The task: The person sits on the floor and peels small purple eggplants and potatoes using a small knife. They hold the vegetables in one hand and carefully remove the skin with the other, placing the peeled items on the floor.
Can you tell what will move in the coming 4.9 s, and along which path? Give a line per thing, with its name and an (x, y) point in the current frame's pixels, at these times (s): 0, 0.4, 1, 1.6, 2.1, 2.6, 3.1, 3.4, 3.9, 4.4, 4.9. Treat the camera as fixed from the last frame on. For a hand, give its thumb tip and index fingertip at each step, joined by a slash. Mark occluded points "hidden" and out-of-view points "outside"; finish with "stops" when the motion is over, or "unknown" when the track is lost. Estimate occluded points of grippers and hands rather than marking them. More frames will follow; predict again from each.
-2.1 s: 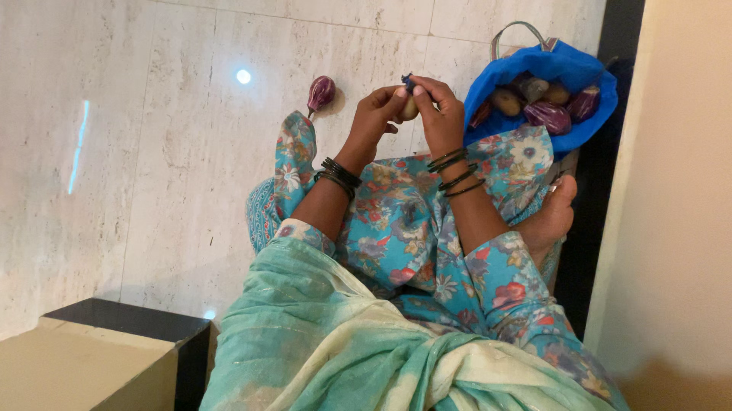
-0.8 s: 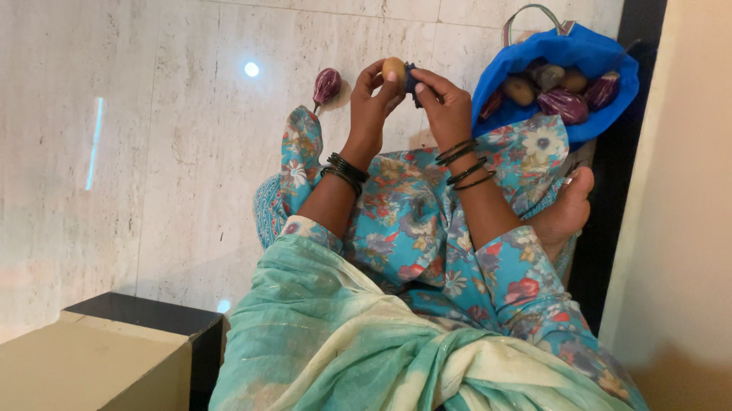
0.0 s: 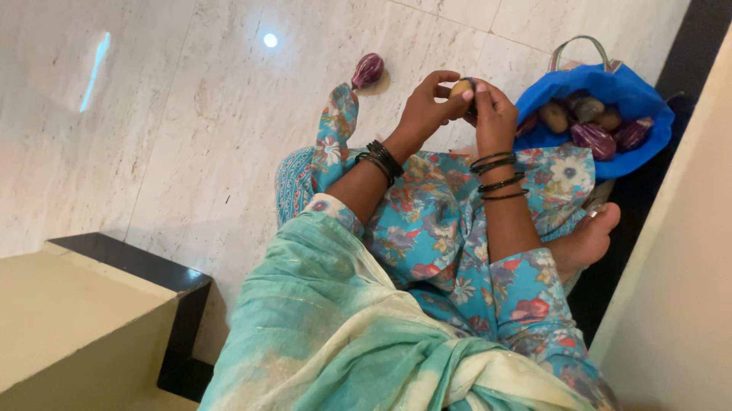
small yellow-brown potato: (462, 94) (451, 81) (461, 100) (460, 98) (466, 93) (457, 88) (473, 91) (454, 79) (464, 92) stops
small dark blue scrubbing cloth: (470, 86) (462, 78) (471, 84) (464, 79) (473, 79) (464, 82) (482, 79) (462, 88) (471, 80) (453, 85) (475, 81)
left hand: (467, 92)/(459, 80) (459, 87)/(457, 74) (463, 112)/(458, 68) (465, 91)/(463, 91) (465, 97)/(464, 77) (459, 88)/(458, 84) (468, 97)/(468, 77) (448, 83)/(447, 63) (467, 89)/(469, 86) (447, 71)/(456, 73) (461, 87)/(457, 73)
right hand: (481, 86)/(471, 81) (461, 94)/(462, 79) (481, 82)/(473, 76) (472, 93)/(467, 78) (488, 81)/(477, 74) (465, 96)/(464, 83) (495, 85)/(484, 77) (468, 88)/(470, 72) (482, 84)/(472, 74) (456, 94)/(457, 79) (483, 85)/(476, 76)

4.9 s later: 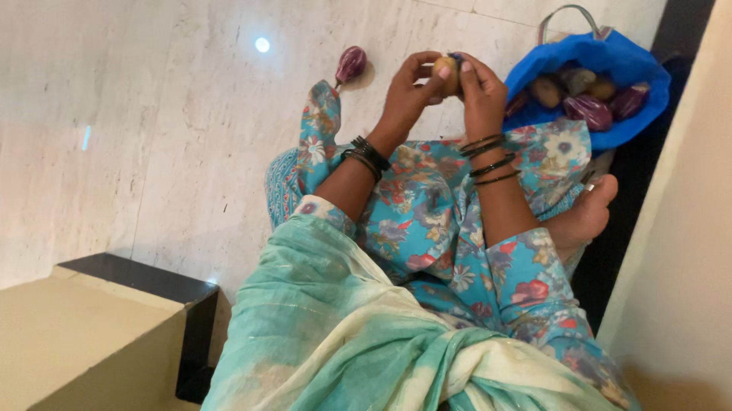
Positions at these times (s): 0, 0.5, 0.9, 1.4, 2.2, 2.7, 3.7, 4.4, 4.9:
small yellow-brown potato: (446, 75) (466, 73) (483, 71) (467, 60) (467, 63) (466, 60) hidden (432, 70) (431, 72)
small dark blue scrubbing cloth: (457, 62) (443, 71) (456, 66) (444, 75) (436, 76) (467, 78) (592, 92) hidden hidden
striped purple eggplant with a long stem: (588, 111) (588, 111) (588, 111) (588, 111) (588, 111) (588, 111) hidden hidden (616, 66)
left hand: (443, 70)/(439, 55) (430, 63)/(438, 63) (439, 74)/(434, 58) (430, 64)/(441, 62) (425, 67)/(436, 64) (438, 68)/(426, 49) (429, 94)/(422, 50) (431, 103)/(421, 84) (430, 103)/(422, 89)
right hand: (467, 65)/(459, 56) (449, 78)/(449, 60) (465, 66)/(458, 54) (448, 82)/(448, 61) (443, 86)/(438, 72) (471, 80)/(468, 65) (593, 93)/(602, 84) (556, 115)/(601, 105) (633, 63)/(643, 65)

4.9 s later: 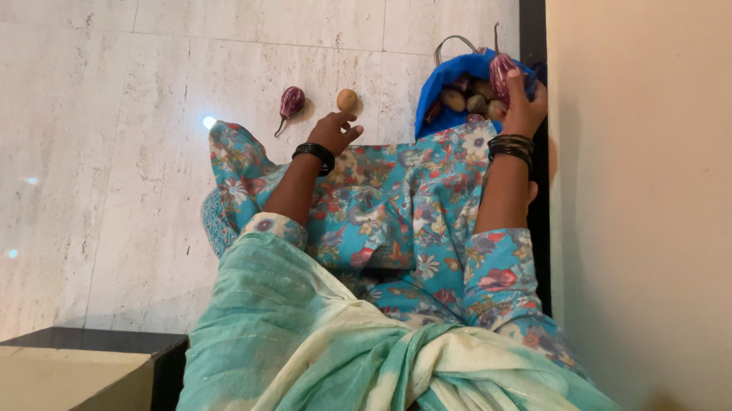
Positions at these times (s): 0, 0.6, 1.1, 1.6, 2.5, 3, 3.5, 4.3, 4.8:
small dark blue scrubbing cloth: hidden (381, 116) (359, 127) (341, 131) (345, 120) (373, 106) (347, 126) (341, 124) (358, 109)
striped purple eggplant with a long stem: (503, 75) (363, 122) (354, 135) (338, 127) (334, 106) (367, 123) (340, 112) (334, 112) (352, 124)
left hand: (361, 130)/(353, 120) (351, 118)/(358, 120) (341, 125)/(354, 132) (330, 127)/(340, 129) (323, 113)/(331, 104) (354, 121)/(363, 115) (323, 116)/(337, 113) (318, 115)/(336, 115) (333, 122)/(344, 117)
right hand: (514, 70)/(524, 71) (378, 121)/(377, 120) (364, 127)/(359, 116) (352, 140)/(345, 127) (353, 132)/(345, 120) (381, 107)/(376, 97) (353, 137)/(347, 124) (350, 137)/(340, 126) (365, 123)/(363, 113)

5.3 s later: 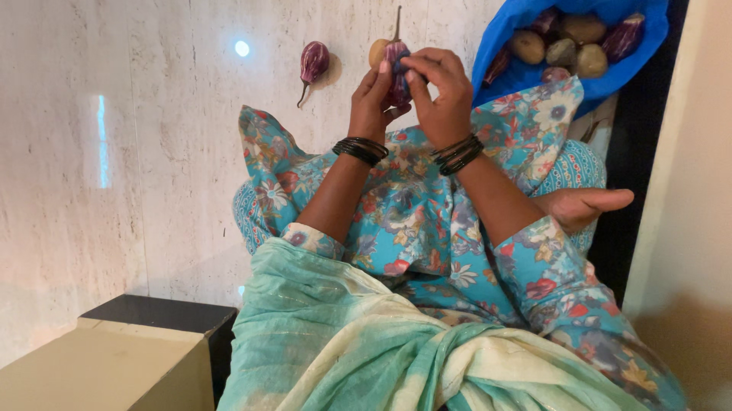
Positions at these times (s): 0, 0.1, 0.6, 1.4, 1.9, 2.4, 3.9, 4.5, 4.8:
small dark blue scrubbing cloth: (400, 65) (415, 56) (373, 83) (382, 97) (419, 53) (392, 71) (372, 75) (381, 70) (400, 57)
striped purple eggplant with a long stem: (397, 73) (405, 78) (366, 69) (367, 69) (412, 77) (384, 62) (376, 74) (369, 59) (396, 72)
left hand: (383, 67)/(395, 65) (390, 68)/(404, 66) (351, 64)/(368, 59) (349, 60)/(364, 55) (398, 70)/(407, 62) (372, 54)/(383, 52) (365, 56)/(376, 54) (354, 54)/(369, 48) (380, 54)/(396, 67)
right hand: (412, 74)/(407, 62) (423, 63)/(422, 54) (388, 96)/(378, 80) (387, 94)/(381, 78) (425, 53)/(423, 47) (398, 66)/(392, 50) (390, 81)/(375, 66) (388, 80)/(384, 60) (409, 65)/(405, 50)

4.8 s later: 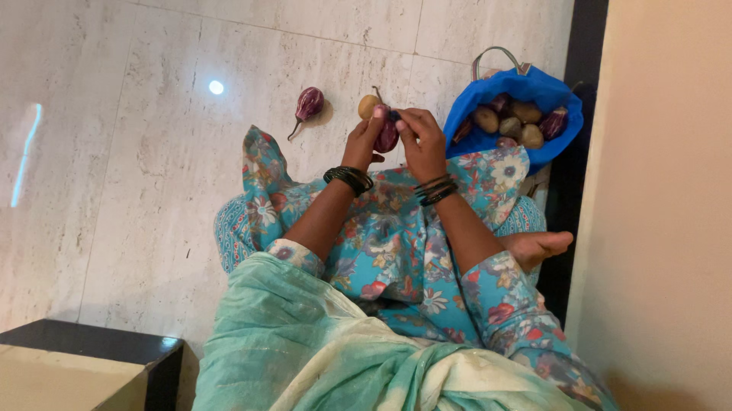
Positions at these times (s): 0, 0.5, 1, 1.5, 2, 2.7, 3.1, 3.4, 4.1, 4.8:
small dark blue scrubbing cloth: (393, 116) (374, 129) (397, 112) (393, 116) (373, 134) (373, 127) (389, 122) (392, 123) (407, 113) (388, 125)
striped purple eggplant with a long stem: (385, 129) (362, 121) (386, 129) (382, 128) (361, 125) (366, 124) (383, 133) (389, 140) (396, 137) (380, 130)
left hand: (376, 112)/(385, 126) (350, 109)/(363, 110) (374, 114)/(385, 122) (371, 112)/(380, 123) (349, 108)/(363, 113) (354, 111)/(366, 115) (373, 118)/(382, 127) (378, 123)/(388, 125) (384, 124)/(395, 128) (370, 117)/(380, 121)
right hand: (401, 125)/(398, 113) (381, 142)/(377, 124) (402, 117)/(400, 107) (399, 124)/(397, 110) (381, 144)/(375, 128) (384, 135)/(377, 122) (399, 130)/(395, 118) (401, 133)/(397, 120) (414, 119)/(410, 107) (398, 135)/(395, 120)

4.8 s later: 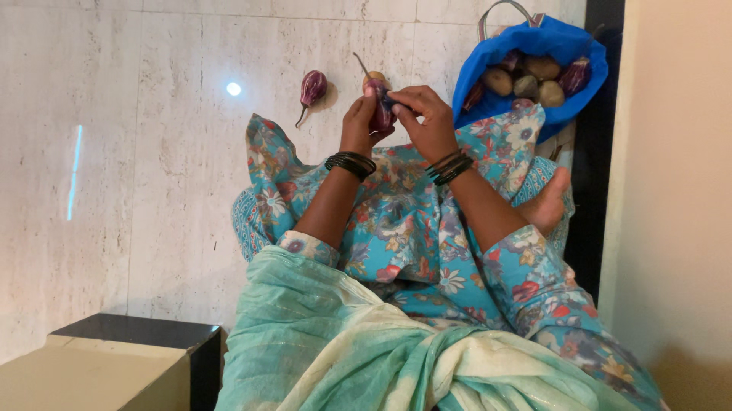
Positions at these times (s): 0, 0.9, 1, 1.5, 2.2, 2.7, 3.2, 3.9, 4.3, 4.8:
small dark blue scrubbing cloth: (385, 100) (386, 86) (395, 80) (373, 121) (376, 97) (393, 85) (372, 107) (381, 87) (373, 110) (372, 91)
striped purple eggplant with a long stem: (380, 106) (384, 105) (393, 107) (361, 99) (372, 97) (390, 103) (369, 97) (385, 107) (375, 97) (377, 103)
left hand: (367, 93)/(380, 96) (367, 87)/(384, 99) (378, 90)/(392, 102) (344, 87)/(361, 91) (354, 90)/(368, 88) (379, 90)/(391, 95) (353, 86)/(363, 84) (366, 91)/(380, 93) (363, 80)/(376, 82) (360, 89)/(373, 87)
right hand: (397, 109)/(392, 94) (399, 98)/(395, 84) (406, 88)/(403, 75) (379, 122)/(373, 111) (384, 104)/(381, 91) (402, 92)/(402, 82) (381, 114)/(376, 101) (392, 96)/(388, 85) (384, 114)/(377, 103) (385, 101)/(379, 89)

